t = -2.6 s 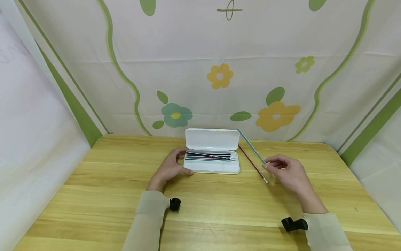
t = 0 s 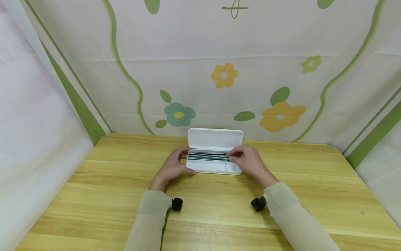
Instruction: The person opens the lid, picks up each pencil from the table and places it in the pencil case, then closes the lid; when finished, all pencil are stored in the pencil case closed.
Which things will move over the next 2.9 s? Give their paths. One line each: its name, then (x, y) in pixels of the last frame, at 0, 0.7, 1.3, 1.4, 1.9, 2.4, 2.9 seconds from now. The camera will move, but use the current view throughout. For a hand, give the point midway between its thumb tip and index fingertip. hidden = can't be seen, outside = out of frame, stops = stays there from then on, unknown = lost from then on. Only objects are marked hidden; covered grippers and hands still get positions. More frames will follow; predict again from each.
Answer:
right hand: (230, 158) (249, 156) (262, 165) (265, 167) (269, 173) (267, 179) (268, 183)

